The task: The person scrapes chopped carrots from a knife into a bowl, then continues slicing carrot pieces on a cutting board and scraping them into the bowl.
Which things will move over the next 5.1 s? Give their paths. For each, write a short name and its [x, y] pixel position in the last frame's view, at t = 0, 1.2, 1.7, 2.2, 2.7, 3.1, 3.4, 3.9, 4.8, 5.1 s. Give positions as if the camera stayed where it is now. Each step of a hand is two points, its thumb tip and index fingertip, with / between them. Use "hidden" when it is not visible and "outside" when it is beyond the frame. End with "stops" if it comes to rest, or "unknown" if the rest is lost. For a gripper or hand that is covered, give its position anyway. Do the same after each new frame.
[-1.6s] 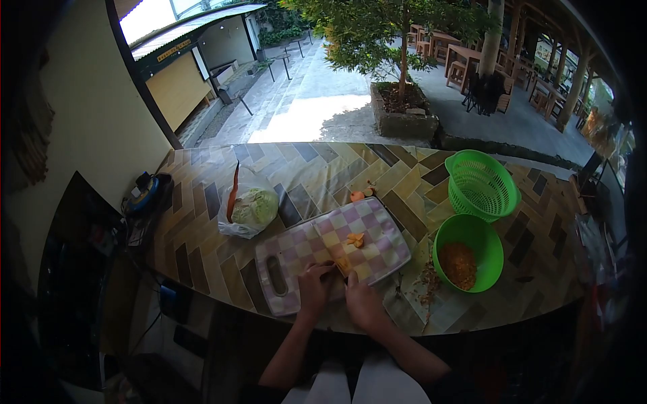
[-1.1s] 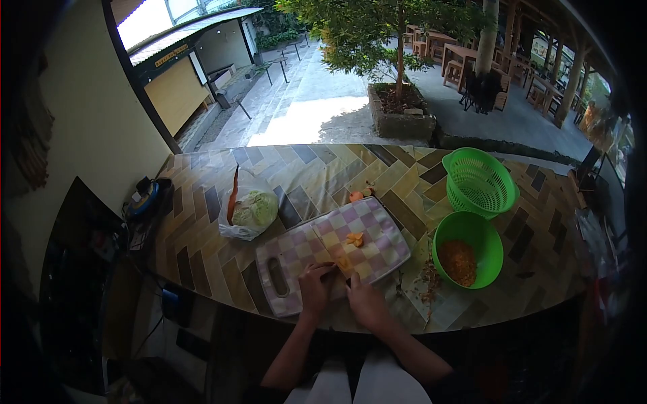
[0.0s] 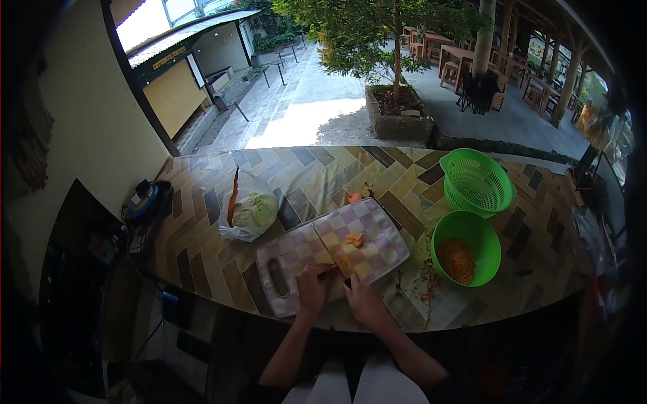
black-handled kitchen knife: [333, 261] [333, 259] [332, 259] [332, 265] [337, 273] [340, 287] [349, 274] [363, 267] [376, 286] [402, 276]
handful of chopped carrot: [343, 265] [343, 265] [343, 265] [343, 265] [343, 265] [343, 265] [343, 265] [340, 268] [427, 262] [461, 257]
left hand: [332, 274]/[334, 265] [331, 272]/[332, 267] [327, 274]/[330, 268] [327, 275]/[330, 268] [333, 271]/[326, 260] [350, 282]/[352, 277] [339, 251]/[342, 246] [335, 270]/[340, 266] [384, 258]/[384, 257] [458, 262]/[464, 255]
right hand: [344, 288]/[354, 284] [343, 286]/[351, 281] [344, 286]/[352, 284] [342, 292]/[351, 283] [357, 301]/[367, 287] [361, 308]/[370, 299] [370, 307]/[382, 298] [379, 304]/[391, 296] [394, 316]/[407, 306] [412, 319]/[425, 313]

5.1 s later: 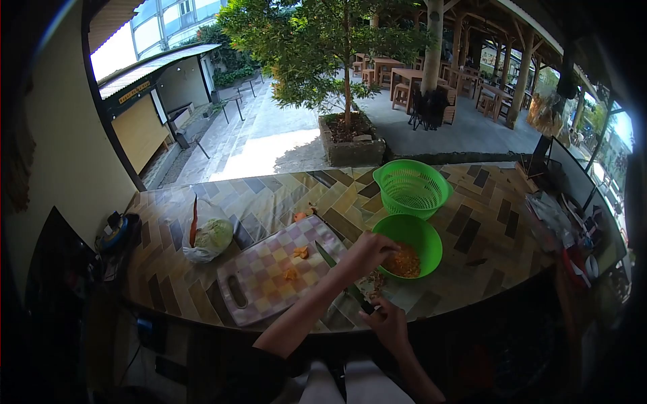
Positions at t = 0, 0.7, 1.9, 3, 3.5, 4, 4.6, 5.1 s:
black-handled kitchen knife: [344, 277] [340, 275] [313, 288] [303, 281] [300, 280] [294, 281] [290, 278] [290, 277]
left hand: [392, 256]/[397, 249] [288, 264]/[297, 255] [286, 280]/[287, 274] [288, 282]/[288, 278] stops
right hand: [360, 314]/[373, 308] [356, 306]/[361, 307] [331, 315]/[341, 312] [318, 309]/[327, 308] [314, 307]/[323, 307] [307, 306]/[318, 306] [301, 300]/[311, 299] [306, 303]/[315, 299]

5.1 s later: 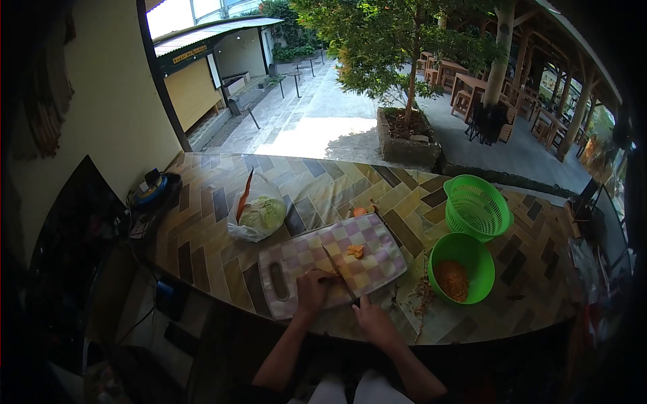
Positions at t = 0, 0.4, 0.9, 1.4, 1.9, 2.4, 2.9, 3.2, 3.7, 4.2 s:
black-handled kitchen knife: [342, 277] [343, 273] [340, 277] [343, 276] [338, 278] [339, 277] [332, 274] [341, 277] [348, 290] [355, 299]
left hand: [333, 280]/[335, 277] [331, 283]/[337, 276] [331, 281]/[334, 277] [329, 284]/[334, 278] [329, 281]/[331, 276] [329, 281]/[331, 277] [326, 282]/[328, 276] [330, 278]/[332, 273] [351, 281]/[322, 242] [337, 265]/[322, 247]
right hand: [353, 307]/[362, 304] [354, 302]/[360, 302] [351, 308]/[360, 306] [353, 303]/[358, 304] [347, 308]/[356, 307] [348, 303]/[355, 304] [341, 303]/[352, 304] [352, 306]/[360, 303] [359, 314]/[369, 305] [374, 327]/[384, 318]

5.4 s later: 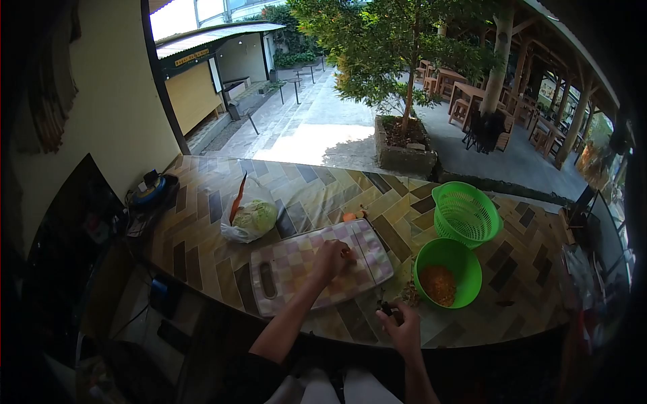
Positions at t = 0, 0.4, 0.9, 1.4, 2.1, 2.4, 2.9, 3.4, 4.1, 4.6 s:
black-handled kitchen knife: [372, 278] [376, 279] [338, 289] [326, 288] [329, 279] [321, 287] [320, 286] [322, 286] [324, 286] [317, 280]
orange carrot pieces: [345, 254] [342, 248] [301, 265] [290, 283] [304, 283] [303, 284] [306, 285] [303, 286] [311, 282] [312, 282]
left hand: [349, 257]/[349, 251] [344, 252]/[344, 244] [304, 265]/[305, 260] [290, 282]/[289, 277] [303, 284]/[299, 279] [305, 285]/[301, 279] [312, 287]/[307, 277] [304, 278]/[302, 272] [314, 284]/[314, 277] [309, 289]/[313, 280]
right hand: [378, 313]/[384, 311] [382, 315]/[388, 313] [355, 323]/[359, 324] [342, 317]/[350, 320] [339, 308]/[349, 312] [334, 315]/[344, 320] [334, 314]/[343, 317] [336, 314]/[344, 317] [339, 314]/[348, 318] [329, 309]/[339, 310]

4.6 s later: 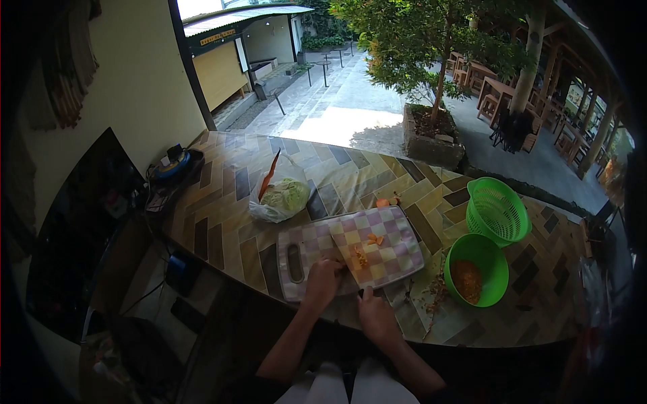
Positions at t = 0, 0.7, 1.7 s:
right hand: [357, 297]/[368, 299] [355, 291]/[365, 290] [347, 288]/[357, 285]

